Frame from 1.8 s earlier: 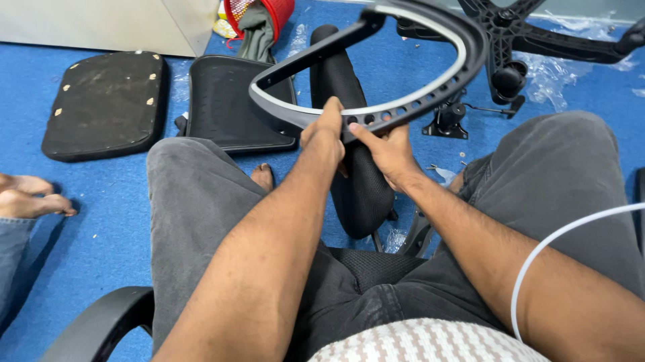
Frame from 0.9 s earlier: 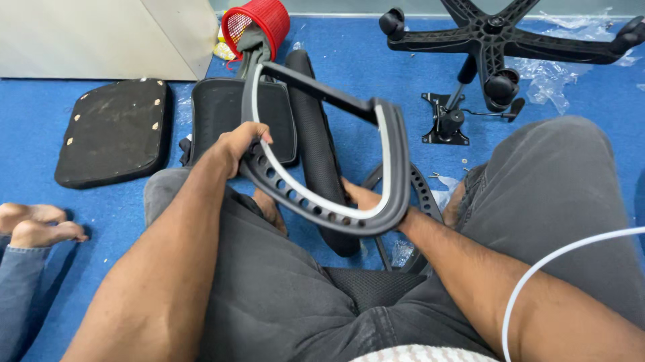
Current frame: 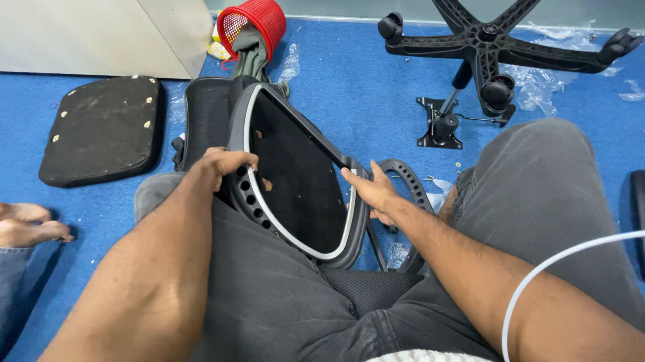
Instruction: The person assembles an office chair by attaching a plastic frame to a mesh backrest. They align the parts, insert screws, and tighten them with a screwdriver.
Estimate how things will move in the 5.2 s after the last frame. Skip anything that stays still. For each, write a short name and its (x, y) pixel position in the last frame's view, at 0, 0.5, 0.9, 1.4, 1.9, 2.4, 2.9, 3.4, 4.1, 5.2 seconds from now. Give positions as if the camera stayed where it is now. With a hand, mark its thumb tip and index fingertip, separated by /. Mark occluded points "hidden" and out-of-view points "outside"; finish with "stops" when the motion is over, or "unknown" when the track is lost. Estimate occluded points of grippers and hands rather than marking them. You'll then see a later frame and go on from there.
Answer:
black and silver loop armrest: (264, 216) (277, 213) (286, 204) (299, 223) (295, 230) (263, 180) (249, 164) (259, 167) (276, 126) (284, 191)
black mesh seat cushion: (297, 176) (311, 168) (311, 168) (311, 168) (311, 168) (323, 141) (316, 146) (325, 146) (342, 158) (342, 158)
left hand: (252, 168)/(234, 162) (225, 114)/(256, 141) (246, 113)/(274, 133) (322, 146)/(286, 117) (347, 158)/(308, 128) (349, 154)/(312, 124) (347, 149)/(298, 120) (359, 152)/(313, 118) (297, 163)/(244, 129) (299, 158)/(280, 156)
right hand: (344, 171)/(369, 166) (361, 186)/(362, 190) (365, 170)/(371, 186) (380, 158)/(377, 184) (378, 155)/(373, 182) (374, 157)/(374, 188) (331, 177)/(357, 197) (349, 174)/(371, 152) (360, 173)/(369, 160) (395, 168)/(389, 169)

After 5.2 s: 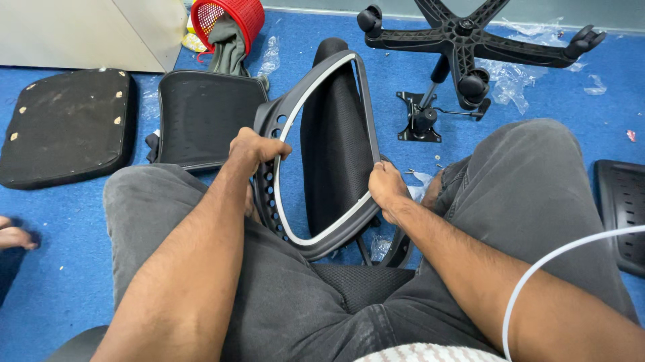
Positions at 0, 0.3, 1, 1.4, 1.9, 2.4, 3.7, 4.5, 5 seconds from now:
black and silver loop armrest: (270, 186) (278, 185) (280, 161) (272, 162) (254, 143) (235, 130) stops
black and silver loop armrest: (398, 246) (398, 246) (398, 246) (398, 246) (398, 246) (398, 246) (384, 191) (385, 146) (310, 107)
black mesh seat cushion: (336, 146) (336, 146) (357, 115) (318, 88) (312, 93) (297, 70) (291, 90) (273, 56) (255, 102)
left hand: (284, 154)/(265, 152) (289, 148)/(278, 149) (250, 138)/(244, 145) (245, 143)/(238, 154) (236, 129)/(235, 137) (327, 92)/(326, 110) (326, 122)/(299, 108) (333, 123)/(294, 116) (307, 125)/(274, 151)
right hand: (380, 164)/(374, 165) (402, 142)/(369, 160) (352, 167)/(387, 156) (357, 166)/(389, 148) (362, 164)/(407, 140) (339, 151)/(367, 147) (375, 232)/(380, 241) (366, 178)/(370, 184) (316, 147)/(336, 163)

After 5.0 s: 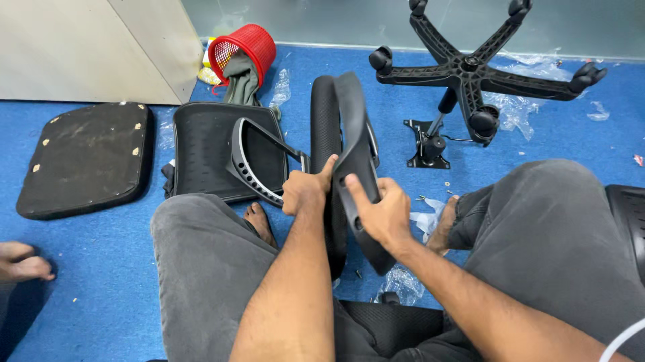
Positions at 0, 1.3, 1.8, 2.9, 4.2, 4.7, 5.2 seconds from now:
black and silver loop armrest: (355, 151) (281, 143) (268, 146) (263, 150) (254, 153) (244, 150) (246, 169)
black mesh seat cushion: (328, 161) (346, 175) (342, 174) (338, 148) (304, 178) (309, 165) (341, 195)
black-handled screwdriver: (377, 233) (377, 233) (377, 233) (377, 233) (377, 233) (368, 232) (406, 234)
left hand: (336, 158)/(302, 182) (308, 169)/(264, 167) (295, 173)/(250, 171) (366, 178)/(315, 153) (318, 185)/(288, 165) (320, 188)/(287, 170) (325, 185)/(287, 178)
right hand: (351, 182)/(367, 195) (330, 208)/(385, 179) (331, 212)/(368, 204) (338, 208)/(351, 198) (406, 240)/(409, 229) (373, 224)/(372, 225) (382, 206)/(381, 207)

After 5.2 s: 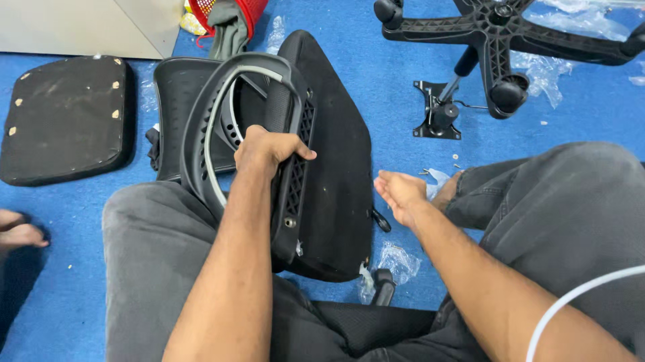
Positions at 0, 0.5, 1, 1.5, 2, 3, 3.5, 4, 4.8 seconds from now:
black and silver loop armrest: (200, 146) (212, 146) (234, 138) (238, 139) (241, 144) (239, 149) (250, 155) stops
black mesh seat cushion: (328, 166) (334, 186) (330, 195) (330, 193) (335, 197) (343, 174) stops
small metal screw: hidden (338, 140) (317, 131) (313, 138) (316, 141) (323, 139) (319, 141) (325, 142) (352, 130)
left hand: (307, 156)/(267, 147) (306, 174)/(267, 153) (304, 192)/(273, 162) (297, 201)/(273, 166) (307, 203)/(262, 151) (306, 205)/(305, 145) (327, 189)/(288, 142) (303, 192)/(253, 173) (330, 155)/(282, 169)
right hand: (380, 173)/(380, 174) (349, 137)/(345, 137) (324, 129)/(321, 126) (320, 141)/(316, 136) (320, 146)/(318, 142) (326, 141)/(313, 146) (324, 140)/(310, 151) (332, 142)/(314, 148) (359, 124)/(338, 128)

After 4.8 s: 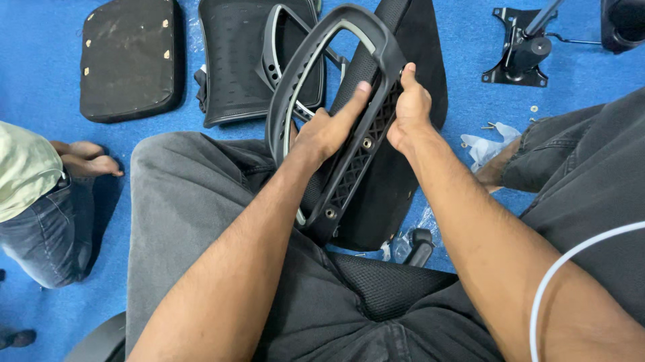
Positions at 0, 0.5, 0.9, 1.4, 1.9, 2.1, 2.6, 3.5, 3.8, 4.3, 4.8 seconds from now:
black and silver loop armrest: (284, 101) (270, 84) (264, 84) (258, 99) (260, 107) (265, 106) (258, 87) (262, 75) (217, 52) (234, 84) (220, 75)
black mesh seat cushion: (388, 131) (376, 119) (374, 112) (370, 119) (384, 119) (385, 124) (384, 120) (382, 118) (328, 90) (340, 97) (333, 102)
small metal screw: (402, 70) (401, 68) (401, 66) hidden hidden hidden (389, 77) (379, 71) hidden hidden hidden
left hand: (372, 102)/(318, 118) (377, 96)/(342, 72) (371, 96)/(344, 95) (367, 90)/(342, 88) (393, 111)/(345, 98) (382, 141)/(343, 102) (356, 136)/(336, 93) (348, 127)/(332, 76) (327, 106)/(317, 47) (360, 138)/(318, 73) (347, 119)/(311, 89)
right hand: (411, 63)/(385, 69) (439, 56)/(411, 71) (427, 57)/(407, 76) (417, 56)/(397, 74) (413, 62)/(386, 81) (406, 62)/(384, 81) (392, 76)/(388, 111) (380, 67)/(376, 78) (369, 51)/(359, 60) (379, 79)/(372, 89) (387, 95)/(376, 107)

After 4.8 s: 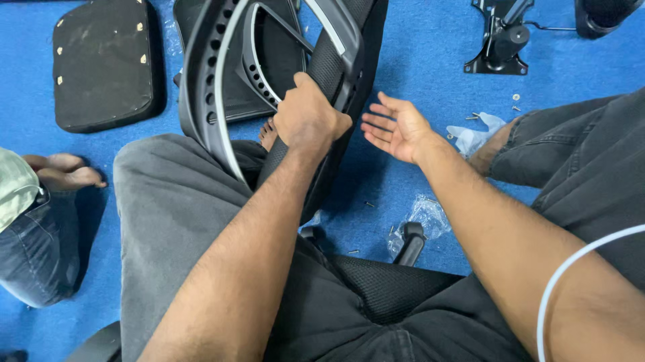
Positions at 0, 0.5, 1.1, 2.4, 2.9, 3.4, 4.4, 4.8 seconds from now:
black and silver loop armrest: (210, 80) (199, 87) (204, 87) (181, 87) (184, 85) stops
black mesh seat cushion: (328, 106) (311, 116) (304, 112) (310, 102) (313, 103) (315, 107) (312, 99) (313, 101)
black-handled screwdriver: hidden (426, 151) (432, 156) (414, 70) (401, 71) (399, 80) stops
left hand: (342, 122)/(304, 93) (325, 124)/(283, 94) (327, 125)/(283, 94) (314, 117)/(283, 94) (312, 121)/(282, 98) stops
right hand: (381, 96)/(370, 109) (421, 162)/(430, 168) (438, 179)/(440, 168) (429, 79)/(428, 63) (415, 78)/(416, 71) (413, 81)/(409, 85) stops

